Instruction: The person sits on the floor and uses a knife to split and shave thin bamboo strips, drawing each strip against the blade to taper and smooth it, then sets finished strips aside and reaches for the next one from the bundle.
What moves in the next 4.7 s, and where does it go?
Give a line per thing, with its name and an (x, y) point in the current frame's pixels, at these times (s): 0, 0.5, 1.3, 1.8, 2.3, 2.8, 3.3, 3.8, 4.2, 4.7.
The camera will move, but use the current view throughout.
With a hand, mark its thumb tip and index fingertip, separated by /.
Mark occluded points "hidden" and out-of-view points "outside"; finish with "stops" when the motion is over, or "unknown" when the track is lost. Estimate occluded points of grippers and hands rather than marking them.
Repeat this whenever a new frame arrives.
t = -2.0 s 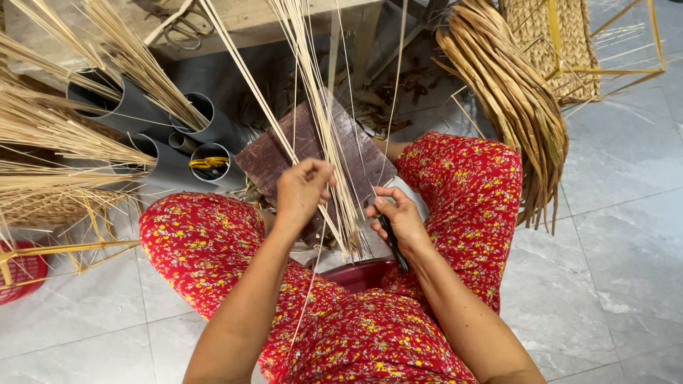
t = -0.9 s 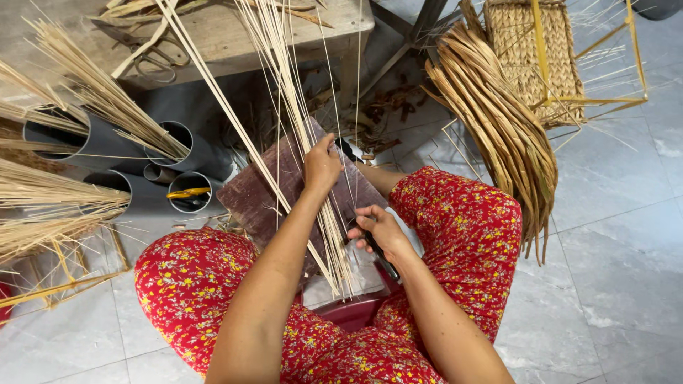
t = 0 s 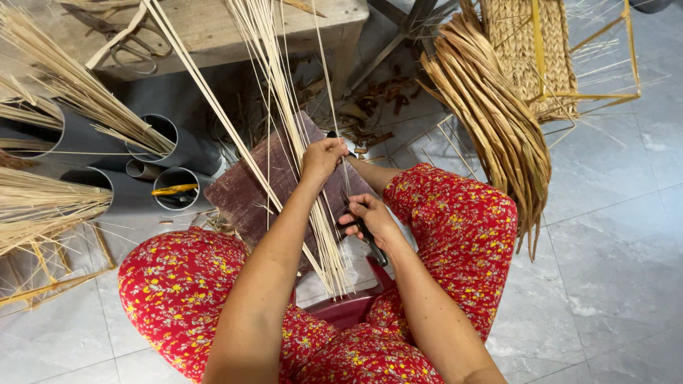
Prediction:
black-handled knife: (365, 231) (387, 228) (405, 229) (419, 231) (431, 213) (416, 204) (409, 210) (435, 198) (419, 206) (339, 242)
thin bamboo strip: (332, 107) (277, 88) (317, 137) (321, 156) (349, 230) (332, 198) (344, 206) (297, 189) (301, 168) (306, 183)
left hand: (353, 137)/(350, 130) (309, 101)/(314, 92) (354, 187)/(355, 161) (371, 199)/(375, 167) (390, 229)/(390, 219) (341, 199)/(351, 186) (353, 207)/(361, 196) (314, 194)/(317, 185) (302, 172)/(303, 159) (319, 185)/(318, 172)
right hand: (347, 198)/(343, 194) (390, 200)/(381, 177) (405, 202)/(401, 175) (419, 212)/(414, 182) (434, 189)/(440, 165) (434, 172)/(422, 148) (407, 179)/(403, 179) (447, 174)/(439, 176) (416, 177)/(408, 163) (308, 230)/(304, 229)

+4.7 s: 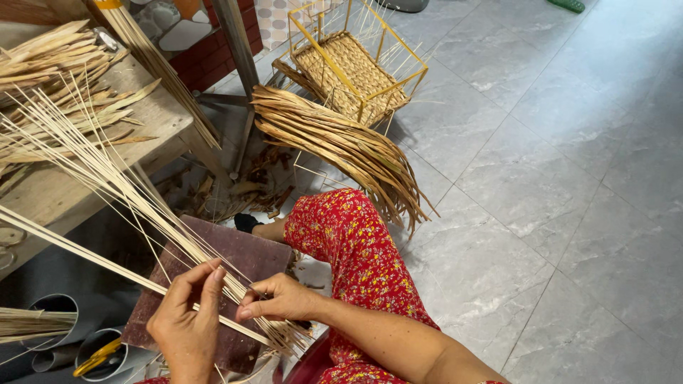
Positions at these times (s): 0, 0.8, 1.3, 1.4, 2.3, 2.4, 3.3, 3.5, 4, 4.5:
black-handled knife: (280, 306) (299, 296) (329, 287) (328, 284) (336, 288) (335, 289) (334, 293) (330, 295) (313, 306) (313, 311)
thin bamboo strip: (203, 277) (35, 349) outside outside outside outside (26, 343) outside hidden hidden
left hand: (217, 272)/(211, 262) (7, 348)/outside outside outside (87, 280)/(81, 280) (45, 290)/(43, 288) (51, 310)/(14, 313) (2, 323)/outside (120, 249)/(105, 238) (197, 264)/(183, 266)
right hand: (244, 314)/(242, 315) (261, 279)/(260, 289) (294, 268)/(289, 272) (295, 269)/(290, 273) (305, 274)/(301, 279) (305, 276)/(301, 281) (302, 281)/(299, 286) (297, 282)/(293, 287) (281, 293)/(275, 299) (274, 294)/(269, 303)

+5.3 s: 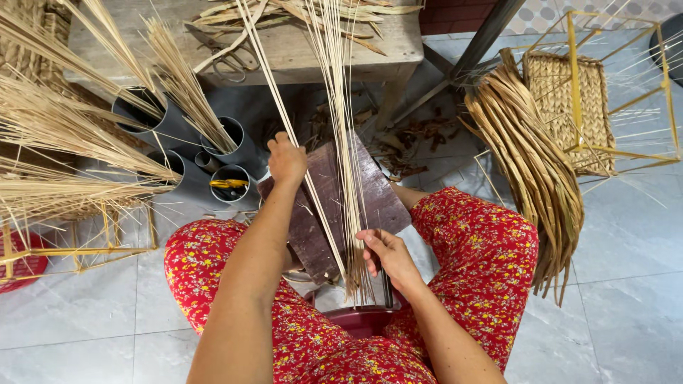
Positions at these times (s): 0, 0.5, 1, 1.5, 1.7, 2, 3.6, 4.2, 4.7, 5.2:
black-handled knife: (384, 272) (383, 270) (384, 268) (384, 268) (385, 267) (387, 267) (409, 308) (350, 303) (363, 335) (402, 381)
wide flat bamboo strip: (290, 133) (290, 133) (290, 133) (290, 133) (290, 133) (290, 133) (395, 225) (407, 379) outside outside
left hand: (304, 142)/(285, 131) (349, 154)/(334, 152) (341, 155)/(342, 158) (319, 140)/(302, 123) (302, 143)/(284, 132) (295, 140)/(293, 143) (238, 154)/(232, 135) (301, 200)/(303, 175) (375, 310)/(385, 296) (361, 331)/(365, 324)
right hand: (366, 234)/(356, 236) (360, 232)/(353, 232) (362, 230)/(356, 229) (362, 230)/(356, 230) (363, 229)/(357, 230) (366, 228)/(360, 228) (401, 273)/(392, 215) (338, 306)/(319, 267) (348, 342)/(337, 327) (407, 354)/(369, 323)

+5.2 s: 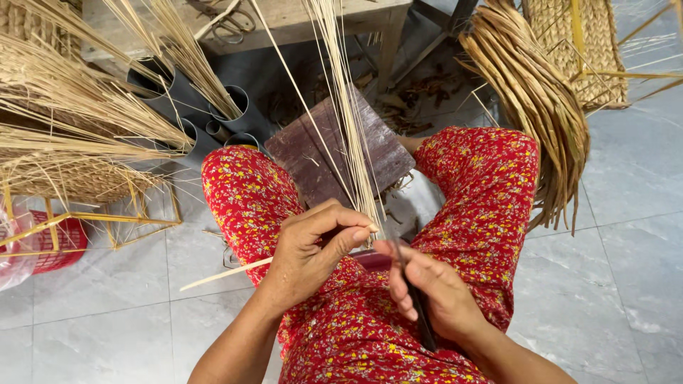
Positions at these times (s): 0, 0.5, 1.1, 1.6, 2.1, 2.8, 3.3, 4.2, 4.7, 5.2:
black-handled knife: (410, 288) (421, 294) (427, 298) (432, 298) (433, 299) (437, 303) (437, 306) (435, 301) (432, 292) (431, 288)
left hand: (364, 232)/(368, 226) (369, 250)/(371, 241) (375, 256)/(379, 244) (378, 256)/(383, 244) (385, 255)/(386, 245) (388, 258)/(388, 250) (392, 261)/(390, 253) (389, 260)/(390, 252) (387, 252)/(390, 246) (385, 251)/(387, 249)
right hand: (412, 262)/(377, 244) (423, 268)/(387, 239) (431, 272)/(397, 248) (435, 271)/(402, 247) (432, 273)/(403, 251) (442, 276)/(408, 254) (441, 280)/(411, 256) (434, 267)/(413, 260) (428, 257)/(410, 254) (423, 251)/(410, 250)

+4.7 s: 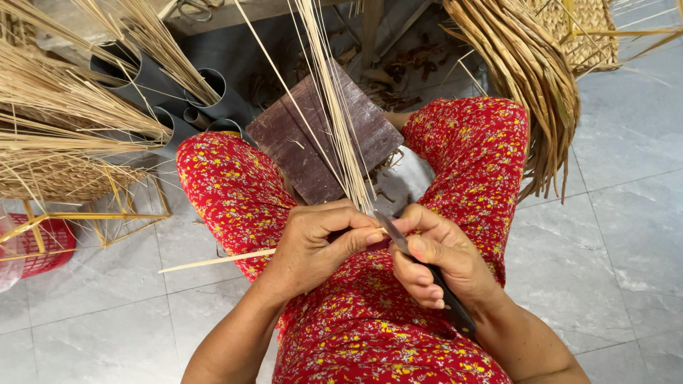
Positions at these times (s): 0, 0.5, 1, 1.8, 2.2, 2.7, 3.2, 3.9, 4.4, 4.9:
black-handled knife: (424, 271) (423, 266) (421, 263) (427, 264) (423, 259) (414, 256) (437, 249) (442, 247) (419, 257) outside
wide flat bamboo strip: (273, 252) (273, 253) (272, 256) (284, 259) (285, 254) (282, 254) (291, 253) (315, 249) (294, 266) (546, 206)
left hand: (377, 234)/(379, 228) (375, 232)/(377, 230) (378, 223)/(380, 221) (385, 248)/(383, 246) (383, 243)/(381, 244) (385, 238)/(381, 238) (376, 243)/(375, 239) (371, 242)/(368, 243) (389, 246)/(384, 245) (374, 250)/(385, 226)
right hand: (418, 235)/(400, 234) (413, 230)/(400, 230) (405, 217)/(398, 218) (420, 232)/(411, 234) (426, 236)/(405, 230) (412, 233)/(402, 231) (442, 230)/(428, 221) (450, 229)/(435, 217) (415, 236)/(408, 228) outside

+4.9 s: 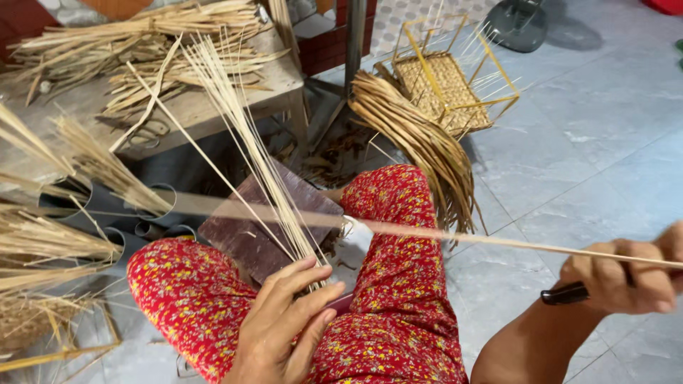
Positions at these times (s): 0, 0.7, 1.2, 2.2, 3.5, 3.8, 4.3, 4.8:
black-handled knife: (598, 286) (303, 307) (300, 298) (311, 225) (347, 164) (391, 135) (304, 258) (343, 133)
wide flat bamboo strip: (470, 239) (299, 283) (295, 258) (294, 253) (305, 273) (279, 282) (274, 244) (229, 197)
split flat bamboo strip: hidden hidden hidden hidden hidden hidden (284, 252) (335, 167)
left hand: (333, 311)/(336, 285) (291, 323)/(298, 332) (288, 321)/(299, 325) (289, 287)/(304, 281) (300, 297)/(312, 310) (278, 302)/(291, 310) (292, 189)/(292, 197) (229, 161)/(235, 154)
right hand: outside/(675, 270) (307, 324)/(297, 309) (297, 306)/(307, 289) (306, 230)/(317, 222) (345, 164)/(360, 172) (389, 131)/(383, 150) (281, 264)/(282, 266) (323, 126)/(321, 130)

